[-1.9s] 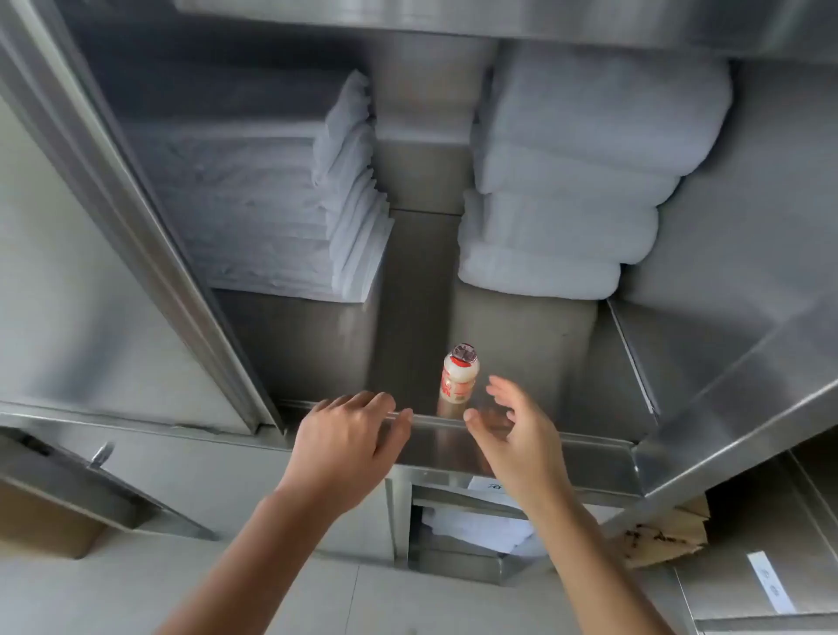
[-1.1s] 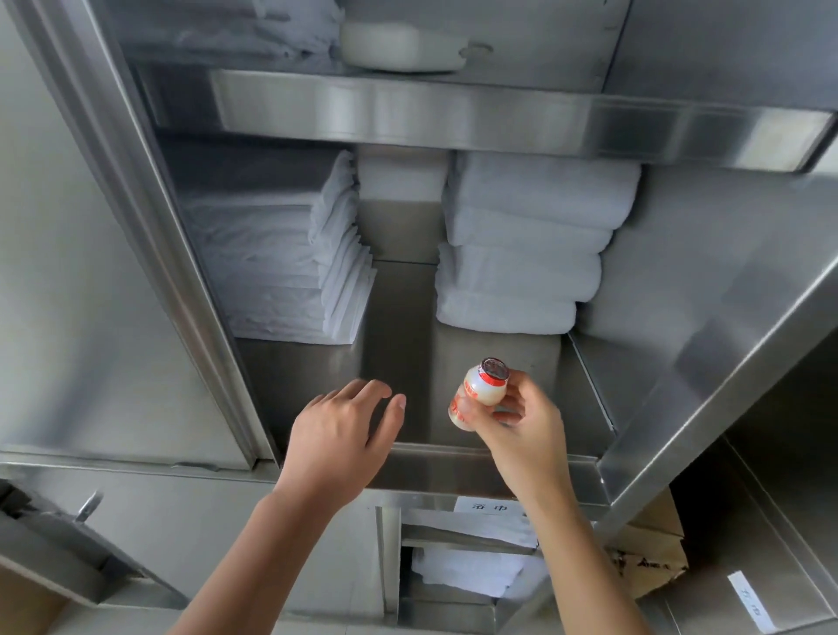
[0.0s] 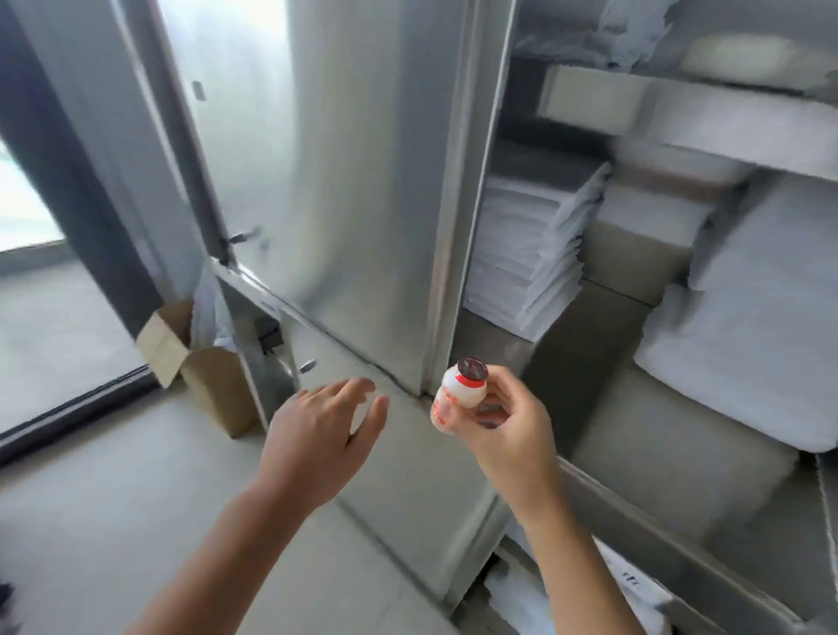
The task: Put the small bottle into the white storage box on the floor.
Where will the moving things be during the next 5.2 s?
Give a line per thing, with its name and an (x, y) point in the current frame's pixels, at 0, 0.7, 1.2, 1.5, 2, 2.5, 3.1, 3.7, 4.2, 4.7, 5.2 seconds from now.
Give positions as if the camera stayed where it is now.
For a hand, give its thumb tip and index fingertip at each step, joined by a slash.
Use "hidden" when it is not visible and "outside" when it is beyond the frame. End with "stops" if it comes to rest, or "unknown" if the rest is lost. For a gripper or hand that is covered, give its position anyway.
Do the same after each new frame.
small bottle with red foil cap: (460, 393) hidden hidden hidden hidden hidden outside outside outside outside outside

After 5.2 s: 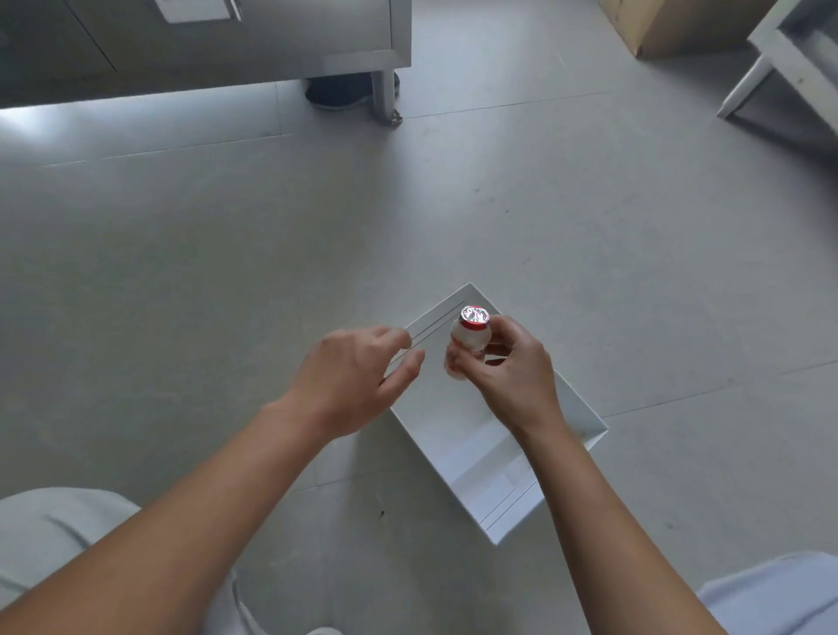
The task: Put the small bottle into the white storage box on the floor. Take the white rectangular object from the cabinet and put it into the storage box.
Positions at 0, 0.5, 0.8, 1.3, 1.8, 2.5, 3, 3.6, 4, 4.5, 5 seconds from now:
small bottle with red foil cap: (469, 336) (420, 387) (404, 394) (402, 399) (402, 400) (405, 404) (405, 404) (405, 404) (405, 404) (405, 404) hidden
left hand: (421, 350)/(406, 353) (384, 374)/(374, 379) (376, 387)/(367, 387) (382, 385)/(371, 384) (386, 379)/(374, 378) (462, 280)/(443, 287) (429, 285)/(411, 290) (512, 215)/(451, 263) unknown
right hand: (448, 352)/(465, 334) (405, 399)/(417, 387) (394, 399)/(408, 386) (396, 397)/(406, 386) (401, 393)/(408, 388) (518, 300)/(529, 268) (478, 288)/(491, 260) (613, 285)/(618, 237) unknown

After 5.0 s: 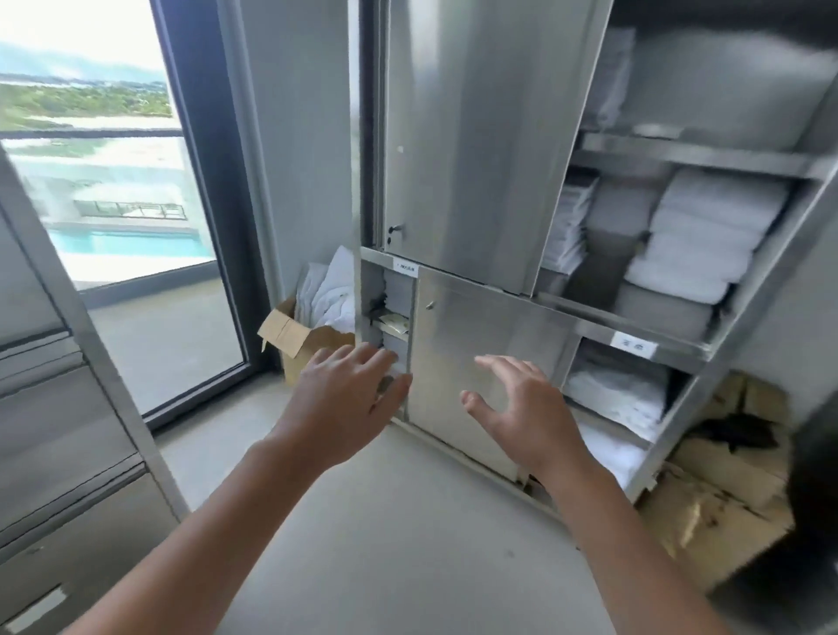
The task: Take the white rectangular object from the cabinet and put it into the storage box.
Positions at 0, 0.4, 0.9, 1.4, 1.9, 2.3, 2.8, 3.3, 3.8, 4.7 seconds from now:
left hand: (407, 374)/(392, 371) (537, 448)/(525, 438) (674, 481)/(649, 470) (621, 373)/(599, 371) (643, 288)/(627, 294) (655, 272)/(641, 277) (631, 206)/(614, 215) (637, 135)/(628, 140) (645, 105)/(633, 109) (627, 122)/(619, 127)
right hand: (466, 391)/(477, 356) (595, 493)/(625, 462) (741, 546)/(777, 511) (651, 401)/(664, 374) (666, 310)/(678, 294) (674, 287)/(683, 274) (639, 222)/(642, 207) (655, 142)/(660, 120) (652, 117)/(660, 95) (652, 144)/(655, 116)

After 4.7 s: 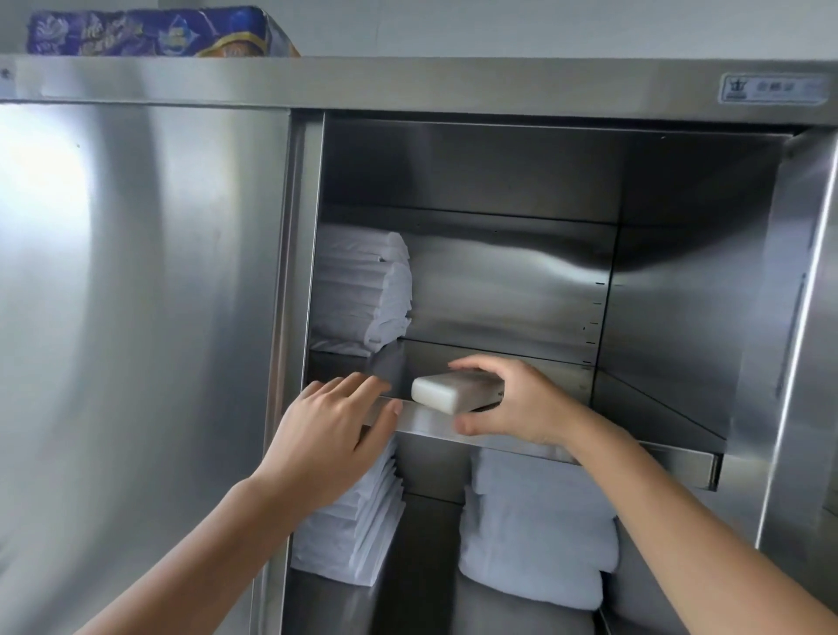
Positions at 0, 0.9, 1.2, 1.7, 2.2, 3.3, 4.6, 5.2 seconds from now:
white rectangular power bank: (457, 390) (460, 390) (453, 392) (418, 541) outside hidden hidden hidden
left hand: (394, 401)/(388, 396) (394, 403)/(388, 395) (376, 412)/(375, 406) (330, 576)/(314, 555) outside unknown
right hand: (452, 430)/(448, 369) (452, 413)/(468, 381) (443, 427)/(464, 378) (408, 594)/(436, 507) outside unknown

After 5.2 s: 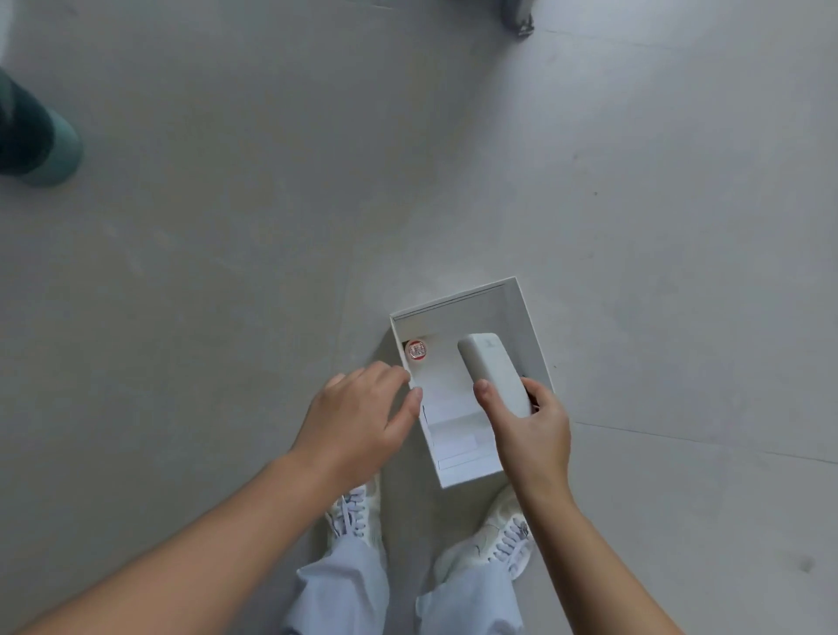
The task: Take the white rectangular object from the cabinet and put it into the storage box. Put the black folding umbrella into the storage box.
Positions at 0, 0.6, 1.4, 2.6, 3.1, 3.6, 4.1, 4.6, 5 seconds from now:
white rectangular power bank: (495, 376) (456, 369) (433, 393) outside outside hidden hidden hidden hidden
right hand: (477, 382)/(498, 384) (442, 371)/(470, 374) (449, 394)/(451, 384) unknown

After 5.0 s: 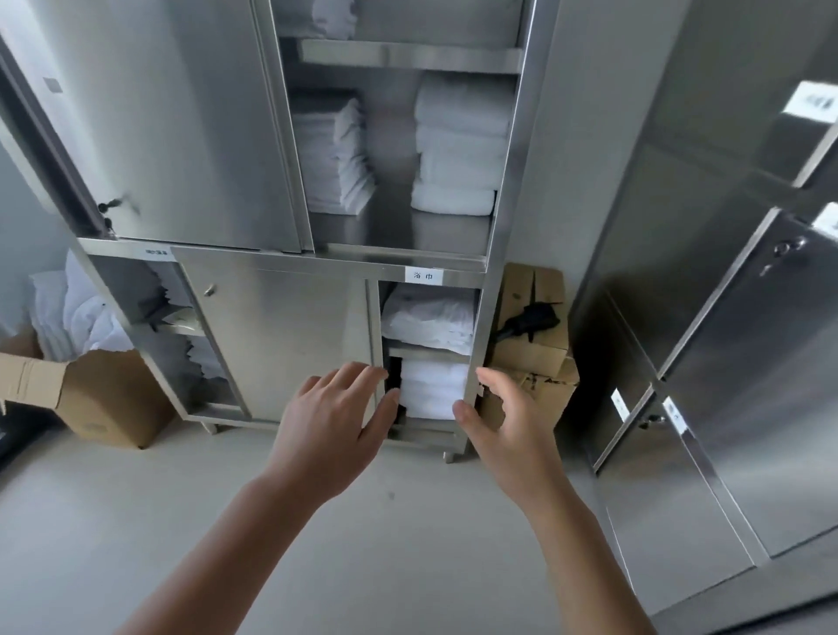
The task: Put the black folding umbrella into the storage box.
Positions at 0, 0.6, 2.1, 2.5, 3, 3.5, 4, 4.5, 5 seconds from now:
black folding umbrella: (529, 321) (529, 321) (529, 321) (523, 323) (534, 311) (582, 277) (590, 290) (554, 309) (441, 376)
left hand: (392, 392)/(382, 385) (538, 294)/(532, 299) (539, 272)/(533, 283) (529, 293)/(525, 300) (542, 282)/(537, 290) (566, 265)/(561, 275) (569, 287)/(562, 297) (534, 319)/(519, 328) (410, 418)/(396, 426)
right hand: (459, 400)/(478, 364) (586, 311)/(608, 297) (538, 293)/(536, 288) (526, 332)/(512, 320) (538, 315)/(536, 309) (576, 277)/(577, 283) (586, 289)/(584, 295) (550, 315)/(548, 311) (436, 394)/(437, 387)

